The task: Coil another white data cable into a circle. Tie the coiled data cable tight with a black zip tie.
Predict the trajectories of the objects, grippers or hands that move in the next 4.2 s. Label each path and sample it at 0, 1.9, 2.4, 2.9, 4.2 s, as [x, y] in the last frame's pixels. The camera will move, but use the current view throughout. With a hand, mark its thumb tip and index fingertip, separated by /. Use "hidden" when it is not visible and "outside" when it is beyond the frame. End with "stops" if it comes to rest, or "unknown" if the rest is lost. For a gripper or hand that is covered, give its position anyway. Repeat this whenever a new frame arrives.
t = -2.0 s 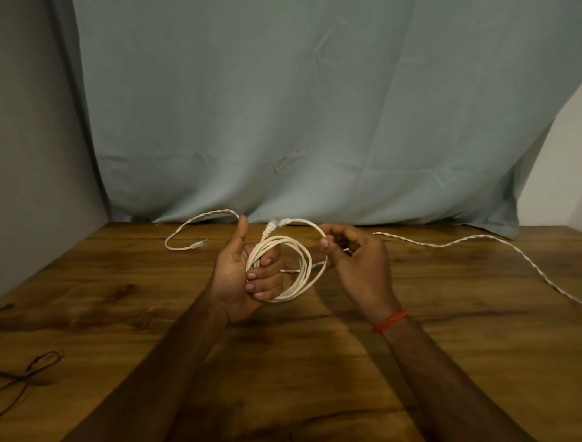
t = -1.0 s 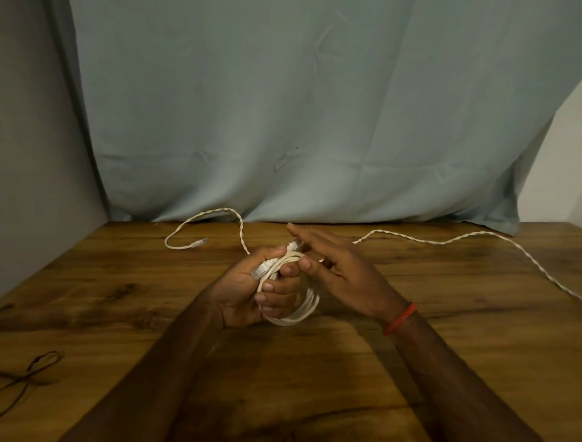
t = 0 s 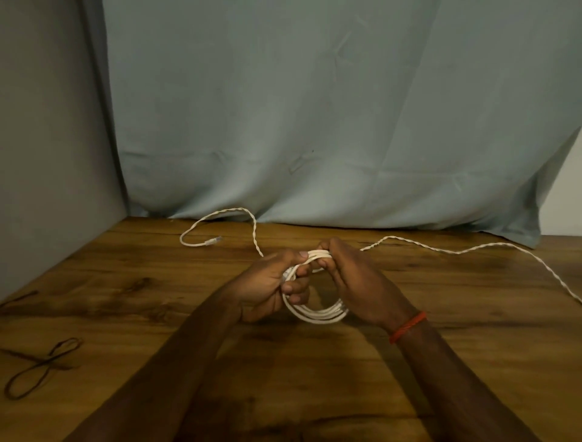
white coiled data cable: [315, 286] hidden hidden [304, 269] [293, 265]
black zip tie: [44, 365] [84, 363] [74, 267] [303, 211] [308, 264]
right hand: [320, 258]/[317, 259] [111, 343]/[107, 339] [109, 272]/[114, 264] [313, 228]/[314, 219] [317, 269]/[327, 281]

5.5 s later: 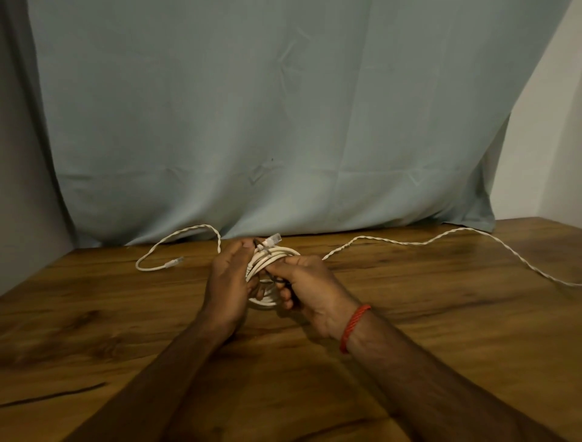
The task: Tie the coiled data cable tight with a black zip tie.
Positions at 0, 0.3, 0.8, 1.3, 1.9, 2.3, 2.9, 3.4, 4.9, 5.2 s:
white coiled data cable: [270, 272] [271, 272] [277, 285] [282, 290] [280, 292] [277, 289] [276, 289] stops
black zip tie: [266, 252] [276, 280] [276, 240] [288, 260] [279, 257] [278, 257] [282, 256] stops
left hand: [250, 242]/[267, 245] [254, 239]/[260, 246] [260, 242]/[267, 249] [275, 250]/[284, 254] [274, 250]/[279, 254] [273, 249]/[282, 250] [275, 251]/[271, 259] [287, 264]/[280, 265] [279, 258]/[280, 264] [278, 259]/[279, 264]
right hand: [265, 268]/[263, 276] [261, 268]/[260, 280] [277, 250]/[270, 230] [286, 241]/[294, 213] [281, 256]/[272, 246] [281, 245]/[283, 259] [287, 247]/[279, 250] [292, 250]/[282, 257] [284, 255]/[280, 259] [289, 263]/[284, 257]

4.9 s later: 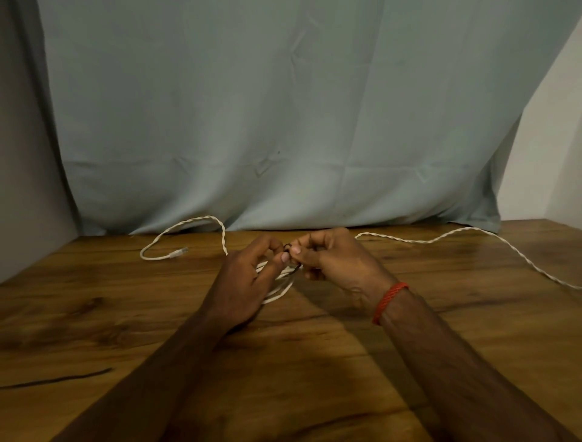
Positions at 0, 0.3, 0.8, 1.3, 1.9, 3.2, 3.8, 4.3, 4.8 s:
black zip tie: [291, 254] [290, 253] [291, 252] [286, 247] [281, 253] [291, 261] [290, 262] [289, 261] [292, 269]
left hand: [285, 252]/[285, 258] [284, 252]/[284, 258] [285, 253]/[285, 257] [278, 246]/[281, 255] [270, 243]/[272, 255] [281, 251]/[280, 261] [282, 248]/[281, 257] [282, 247]/[282, 256] [285, 249]/[285, 255]
right hand: [289, 249]/[286, 252] [295, 257]/[290, 251] [289, 256]/[298, 257] [295, 250]/[290, 246] [286, 255]/[282, 252] [303, 245]/[304, 249] [284, 247]/[290, 250] [282, 258]/[289, 253] [283, 253]/[291, 251]

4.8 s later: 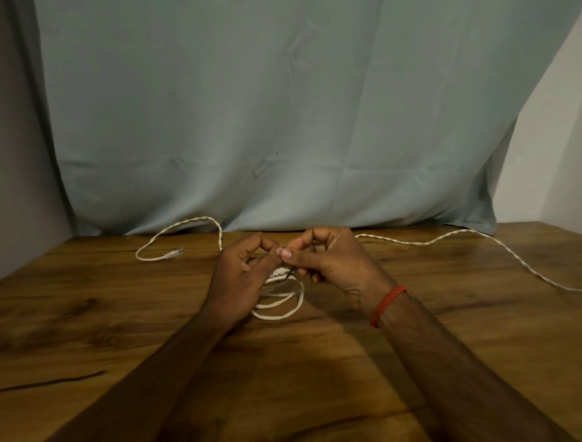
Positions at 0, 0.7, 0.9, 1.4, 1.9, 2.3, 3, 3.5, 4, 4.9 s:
white coiled data cable: [277, 292] [276, 293] [275, 293] [276, 294] [278, 293] [271, 276] [270, 281] [268, 281] [268, 281] [274, 286]
black zip tie: [289, 270] [284, 269] [284, 267] [285, 268] [285, 268] [269, 251] [264, 251] [259, 254] [259, 250] [266, 248]
left hand: [283, 250]/[283, 256] [277, 247]/[279, 255] [275, 248]/[277, 256] [280, 247]/[276, 256] [273, 246]/[274, 255] [252, 237]/[254, 250] [253, 234]/[255, 244] [250, 229]/[257, 238] [247, 231]/[254, 240] [257, 237]/[262, 246]
right hand: [281, 255]/[289, 253] [278, 252]/[284, 251] [275, 250]/[283, 251] [275, 249]/[279, 242] [276, 250]/[284, 251] [274, 259]/[277, 260] [263, 265]/[272, 273] [261, 278]/[270, 282] [269, 260]/[272, 256] [271, 252]/[273, 254]

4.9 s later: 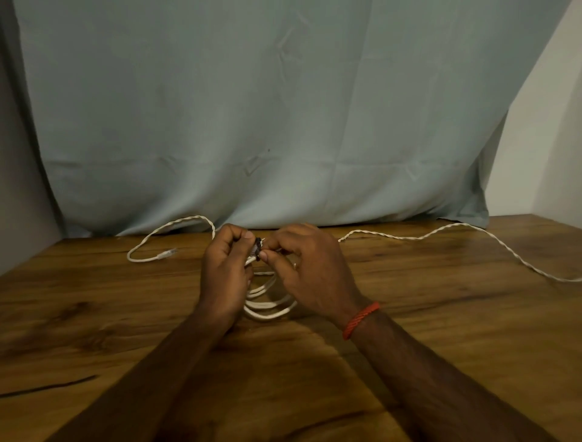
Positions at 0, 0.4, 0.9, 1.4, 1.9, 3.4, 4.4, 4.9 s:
white coiled data cable: [267, 284] [264, 279] [265, 276] [259, 275] [254, 277] [262, 286] [261, 299] [261, 306]
black zip tie: [258, 246] [257, 244] [257, 242] [250, 245] [245, 248] [255, 246] [265, 257] [269, 262]
left hand: [249, 236]/[254, 244] [244, 229]/[251, 241] [241, 233]/[246, 247] [235, 231]/[244, 240] [228, 231]/[235, 239] [250, 236]/[250, 229] [271, 243]/[257, 232] [278, 252]/[252, 242]
right hand: [263, 250]/[265, 253] [263, 246]/[262, 244] [273, 236]/[274, 247] [265, 246]/[270, 257] [258, 260]/[261, 263] [253, 253]/[261, 249] [269, 243]/[270, 242] [273, 250]/[278, 249]

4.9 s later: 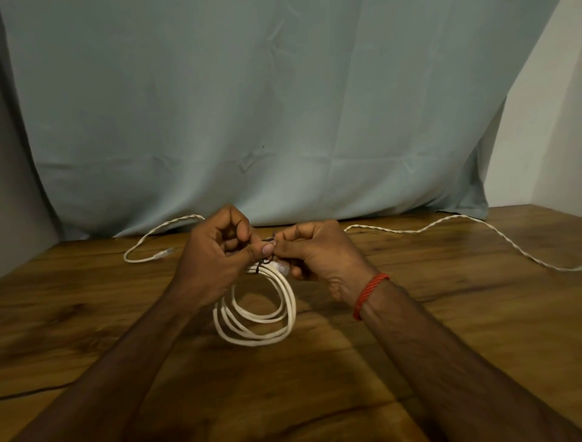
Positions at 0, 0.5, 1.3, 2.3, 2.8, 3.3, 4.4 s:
white coiled data cable: [256, 303] [255, 303] [261, 305] [267, 296] [265, 298] [260, 294] [259, 293]
black zip tie: [263, 259] [263, 259] [267, 264] [275, 256] [277, 258] [271, 257] [272, 254]
left hand: [271, 248]/[245, 239] [272, 247]/[250, 238] [274, 250]/[251, 239] [274, 253]/[279, 253] [275, 250]/[277, 259] [269, 251]/[274, 249] [271, 254]/[268, 244]
right hand: [267, 246]/[272, 246] [266, 246]/[269, 247] [266, 242]/[270, 248] [277, 237]/[274, 234] [276, 243]/[268, 248] [272, 251]/[262, 245] [277, 245]/[265, 237]

